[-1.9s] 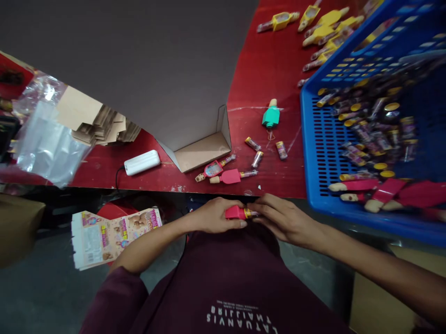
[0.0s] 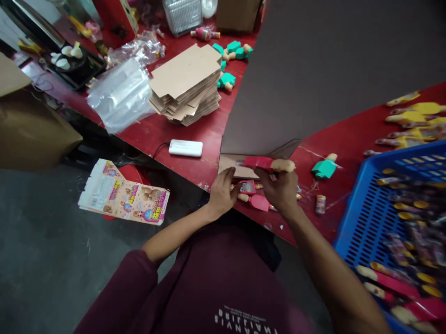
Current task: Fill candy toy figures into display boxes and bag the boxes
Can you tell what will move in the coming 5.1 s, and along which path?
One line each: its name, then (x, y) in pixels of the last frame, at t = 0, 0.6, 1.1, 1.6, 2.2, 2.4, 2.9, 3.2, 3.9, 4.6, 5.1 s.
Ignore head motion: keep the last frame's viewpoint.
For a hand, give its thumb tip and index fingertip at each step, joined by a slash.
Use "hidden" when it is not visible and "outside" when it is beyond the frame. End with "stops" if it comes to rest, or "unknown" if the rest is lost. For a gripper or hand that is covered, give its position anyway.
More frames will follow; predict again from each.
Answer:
pink candy toy figure: (262, 163) (230, 150) (233, 144) stops
pink candy toy figure: (259, 201) (259, 201) (255, 201) (256, 169) (228, 160) (229, 158) (231, 154) stops
pink candy toy figure: (247, 186) (247, 186) (247, 186) (247, 186) (246, 189) (246, 190) (245, 192) (247, 191) (243, 172) (232, 166) (233, 163)
cardboard display box with tall back panel: (307, 88) (304, 95) (311, 88) (306, 83) (292, 106) (296, 105) (302, 86) (302, 86) (313, 94) (348, 59) (290, 99)
left hand: (243, 183)/(238, 169) (248, 196)/(242, 176) (233, 187)/(237, 173) (250, 195)/(247, 178) (250, 198)/(245, 182) (250, 198)/(246, 182) (216, 178)/(210, 165) (218, 171)/(213, 154) (224, 175)/(217, 154) (225, 169)/(222, 154) (231, 200)/(235, 194)
right hand: (253, 167)/(259, 171) (224, 156)/(229, 154) (255, 205)/(257, 192) (249, 174)/(255, 167) (227, 166)/(229, 162) (229, 161)/(235, 157) (246, 198)/(245, 187) (242, 197)/(248, 184) (230, 174)/(248, 169) (221, 167)/(238, 162) (374, 230)/(384, 229)

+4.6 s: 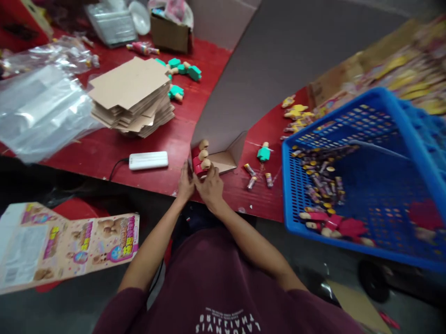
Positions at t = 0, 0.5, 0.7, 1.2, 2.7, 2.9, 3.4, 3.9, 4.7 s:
pink candy toy figure: (317, 216) (317, 216) (300, 208) (261, 187) (249, 217) (247, 223) (245, 221) (240, 214) (229, 182)
pink candy toy figure: hidden hidden hidden hidden (321, 206) (321, 206) (321, 206) (321, 206) (285, 184)
cardboard display box with tall back panel: (258, 79) (233, 105) stops
left hand: (195, 173)/(188, 161) (209, 200)/(211, 192) (234, 205)/(237, 201) (277, 184)/(271, 187) (262, 227)/(259, 224) (257, 231)/(257, 228) (247, 227)/(252, 220) (240, 216)/(245, 208) (283, 193)/(273, 184)
right hand: (192, 172)/(206, 163) (301, 187)/(305, 185) (315, 200)/(323, 196) (281, 193)/(280, 186) (273, 222)/(264, 217) (267, 224)/(260, 225) (262, 219)/(255, 226) (257, 208)/(253, 214) (290, 184)/(284, 177)

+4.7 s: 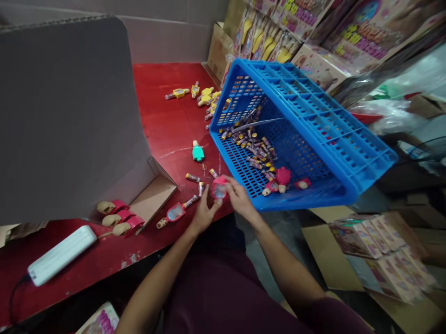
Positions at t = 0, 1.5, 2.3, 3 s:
pink candy toy figure: (220, 188) (197, 239) (208, 249) (198, 246)
left hand: (221, 200)/(214, 190) (207, 246)/(200, 243) (209, 254)/(206, 246) (205, 254)/(201, 245)
right hand: (226, 183)/(220, 177) (211, 235)/(209, 228) (214, 238)/(223, 245) (211, 243)/(211, 244)

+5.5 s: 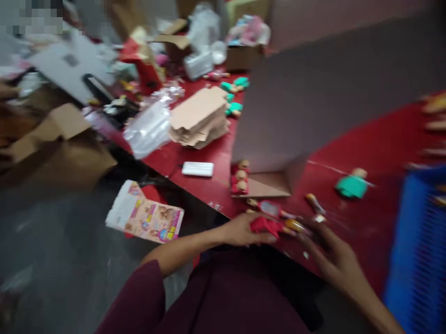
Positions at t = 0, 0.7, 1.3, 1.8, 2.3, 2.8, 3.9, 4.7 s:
pink candy toy figure: (266, 225) (272, 250) (272, 257) (273, 256) (273, 253) (262, 228) (279, 234) (273, 228)
candy tube with yellow cap: (295, 225) (307, 260) (303, 267) (306, 263) (325, 259) (341, 255) (357, 228) (355, 232)
candy tube with yellow cap: (315, 203) (315, 203) (315, 203) (315, 203) (315, 203) (315, 203) (315, 203) (320, 222)
left hand: (280, 243)/(279, 225) (285, 271)/(286, 257) (279, 272)/(283, 263) (273, 263)/(279, 252) (273, 261)/(275, 251) (273, 243)/(265, 239) (297, 247)/(285, 241) (291, 237)/(281, 233)
right hand: (301, 238)/(292, 224) (307, 271)/(294, 257) (301, 279)/(291, 266) (295, 269)/(290, 260) (288, 263)/(287, 263) (330, 251)/(329, 255) (333, 231)/(342, 228) (329, 228)/(328, 211)

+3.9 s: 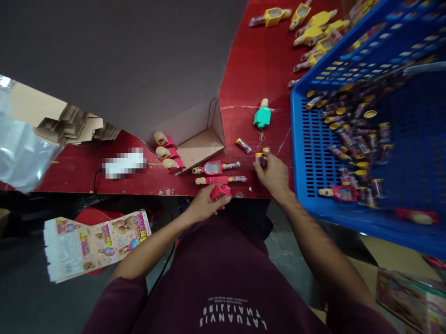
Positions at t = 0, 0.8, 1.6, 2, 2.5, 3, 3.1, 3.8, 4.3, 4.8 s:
pink candy toy figure: (220, 192) (212, 190) (214, 218) (219, 221) (217, 219) (216, 221) (217, 221) (220, 191) (211, 153) (181, 148)
candy tube with yellow cap: (243, 146) (242, 165) (234, 214) (236, 217) (233, 219) (230, 221) (231, 221) hidden hidden hidden
cardboard display box with tall back panel: (146, 70) (146, 70) (146, 70) (146, 70) (146, 70) (146, 70) (146, 70) (146, 70) (164, 58) (185, 56)
left hand: (233, 197)/(226, 195) (225, 193)/(220, 191) (228, 227)/(227, 216) (224, 228)/(225, 216) (224, 228)/(219, 218) (222, 229)/(216, 220) (221, 230)/(217, 220) (218, 203)/(209, 181) (213, 186)/(205, 169) (220, 182)/(206, 166)
right hand: (255, 164)/(259, 158) (243, 172)/(240, 156) (237, 221)/(224, 214) (231, 219)/(230, 222) (232, 224)/(229, 220) (231, 228)/(226, 219) (229, 227)/(225, 222) (232, 200)/(226, 186) (209, 160)/(214, 156) (188, 152)/(183, 146)

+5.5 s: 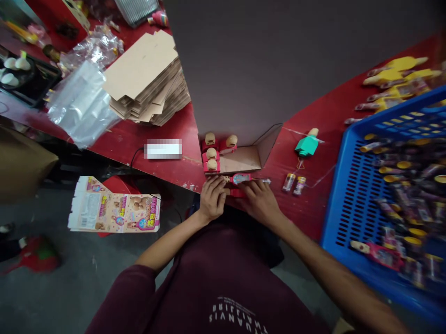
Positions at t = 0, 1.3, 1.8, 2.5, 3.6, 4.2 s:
pink candy toy figure: (241, 178) (241, 178) (245, 197) (258, 150) (242, 136) (242, 136)
pink candy toy figure: (237, 192) (229, 148) stops
pink candy toy figure: (383, 257) (383, 257) (383, 257) (383, 257) (383, 257) (383, 241)
cardboard display box with tall back panel: (258, 70) (263, 65) (254, 67) (235, 54) (261, 27) (261, 27)
left hand: (224, 193)/(227, 180) (240, 193)/(238, 178) (230, 191)/(236, 178) (243, 184)/(247, 169) (244, 181)/(249, 166) (246, 183)/(253, 169)
right hand: (241, 192)/(236, 184) (237, 161)/(237, 152) (248, 201)/(247, 192) (254, 151)/(265, 152) (335, 171)/(331, 163) (378, 227)/(395, 232)

